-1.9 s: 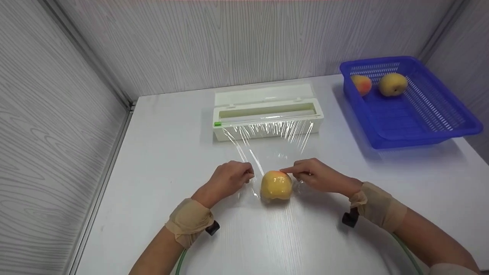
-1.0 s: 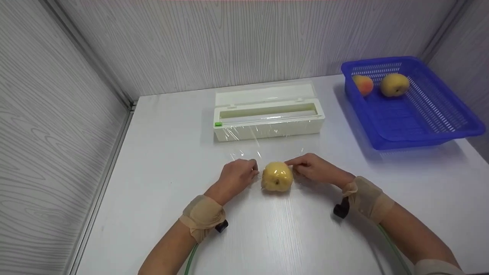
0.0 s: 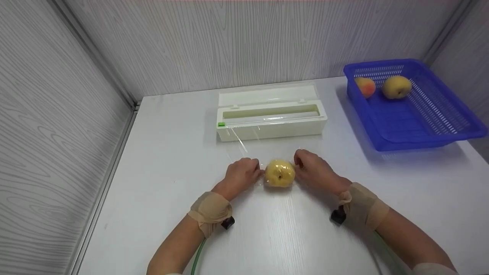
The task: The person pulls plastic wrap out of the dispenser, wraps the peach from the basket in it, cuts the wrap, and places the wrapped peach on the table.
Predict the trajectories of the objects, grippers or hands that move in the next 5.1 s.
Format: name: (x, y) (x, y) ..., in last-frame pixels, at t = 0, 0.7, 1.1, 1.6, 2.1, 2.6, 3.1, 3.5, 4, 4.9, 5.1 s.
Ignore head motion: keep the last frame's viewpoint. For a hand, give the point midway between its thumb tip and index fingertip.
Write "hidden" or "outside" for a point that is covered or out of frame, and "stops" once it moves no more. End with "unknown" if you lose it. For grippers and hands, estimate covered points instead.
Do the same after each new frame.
yellow-red peach: (280, 173) (279, 183) (279, 183) (279, 183) (280, 182) (281, 181) (280, 178) (279, 174) (278, 168) (278, 162) (277, 160)
left hand: (257, 168) (249, 166) (265, 168) (265, 170) (266, 168) (266, 166) (264, 162) (263, 159) (263, 155) (259, 154) (257, 153)

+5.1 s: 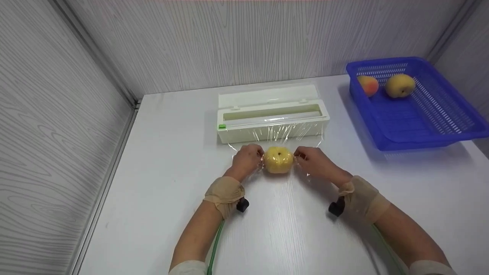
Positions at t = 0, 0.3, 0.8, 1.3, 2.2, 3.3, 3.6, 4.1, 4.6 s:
yellow-red peach: (278, 160) (278, 159) (277, 158) (276, 157) (275, 150) (277, 144) (274, 144) stops
clear plastic wrap sheet: (275, 144) (276, 144) (276, 144) (277, 143) (274, 141) (275, 140) (273, 140) (271, 140) (259, 145)
left hand: (258, 152) (258, 153) (256, 152) (265, 142) (272, 147) (275, 140) (270, 140) (264, 141) (231, 124)
right hand: (291, 155) (289, 143) (279, 155) (275, 152) (275, 145) (275, 138) (275, 139) (275, 141) (267, 138)

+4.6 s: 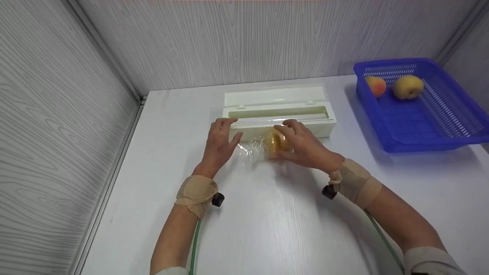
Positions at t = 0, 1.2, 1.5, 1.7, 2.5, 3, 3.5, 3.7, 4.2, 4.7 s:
green slide cutter: hidden (224, 126) (225, 126) (225, 126) (227, 126) (227, 126) (245, 125) (246, 124) (274, 122) (301, 120)
right hand: (272, 136) (224, 121) (224, 121) (226, 121) (230, 124) (231, 124) (244, 120) (246, 119) (272, 120) (300, 117)

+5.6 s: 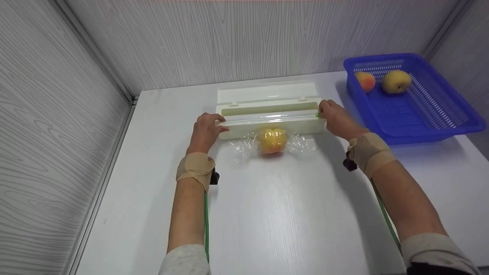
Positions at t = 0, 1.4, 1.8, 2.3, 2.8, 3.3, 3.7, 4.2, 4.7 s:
yellow-red peach: (272, 141) (272, 141) (272, 141) (273, 137) (272, 139) (271, 146) (273, 160) stops
clear plastic wrap sheet: (271, 141) (271, 141) (271, 141) (273, 134) (272, 136) (271, 144) (274, 159) stops
left hand: (223, 122) (221, 115) (248, 117) (271, 135) (269, 135) (266, 145) (267, 156) (263, 153) (266, 147)
right hand: (320, 111) (321, 110) (292, 119) (271, 136) (269, 136) (270, 142) (272, 152) (270, 158) (269, 159)

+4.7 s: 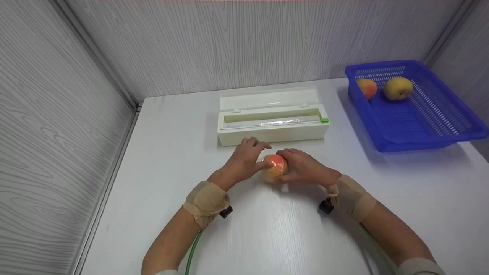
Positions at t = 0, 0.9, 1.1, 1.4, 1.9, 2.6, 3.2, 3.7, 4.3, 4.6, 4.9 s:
yellow-red peach: (275, 167) (281, 161) (283, 153) (285, 138) (283, 138) (288, 136) (289, 136) (291, 136) (298, 135) (294, 134) (292, 135)
clear plastic wrap sheet: (275, 167) (283, 161) (285, 153) (289, 138) (286, 138) (291, 138) (292, 138) (295, 138) (300, 139) (296, 139) (295, 138)
left hand: (269, 154) (280, 156) (282, 149) (282, 136) (283, 135) (291, 134) (291, 132) (293, 131) (299, 130) (295, 129) (293, 126)
right hand: (271, 166) (274, 157) (278, 142) (289, 129) (292, 130) (302, 125) (302, 126) (300, 129) (310, 120) (294, 121) (287, 126)

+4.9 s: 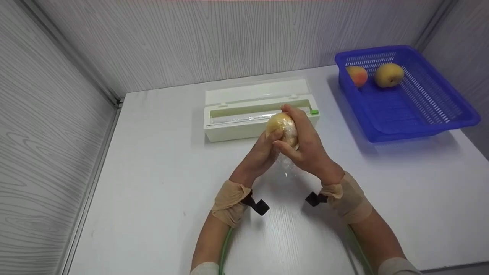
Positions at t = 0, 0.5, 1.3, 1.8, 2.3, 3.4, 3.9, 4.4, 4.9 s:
yellow-red peach: (281, 130) (276, 130) (258, 119) (270, 124) (281, 126) (268, 138) (269, 139) (280, 142) (292, 132)
clear plastic wrap sheet: (284, 134) (279, 132) (265, 122) (274, 126) (281, 126) (268, 138) (269, 139) (280, 142) (292, 132)
left hand: (281, 121) (275, 118) (254, 108) (275, 117) (284, 121) (267, 115) (263, 115) (269, 116) (271, 110)
right hand: (275, 121) (274, 123) (277, 136) (276, 135) (276, 123) (266, 133) (260, 133) (283, 119) (298, 103)

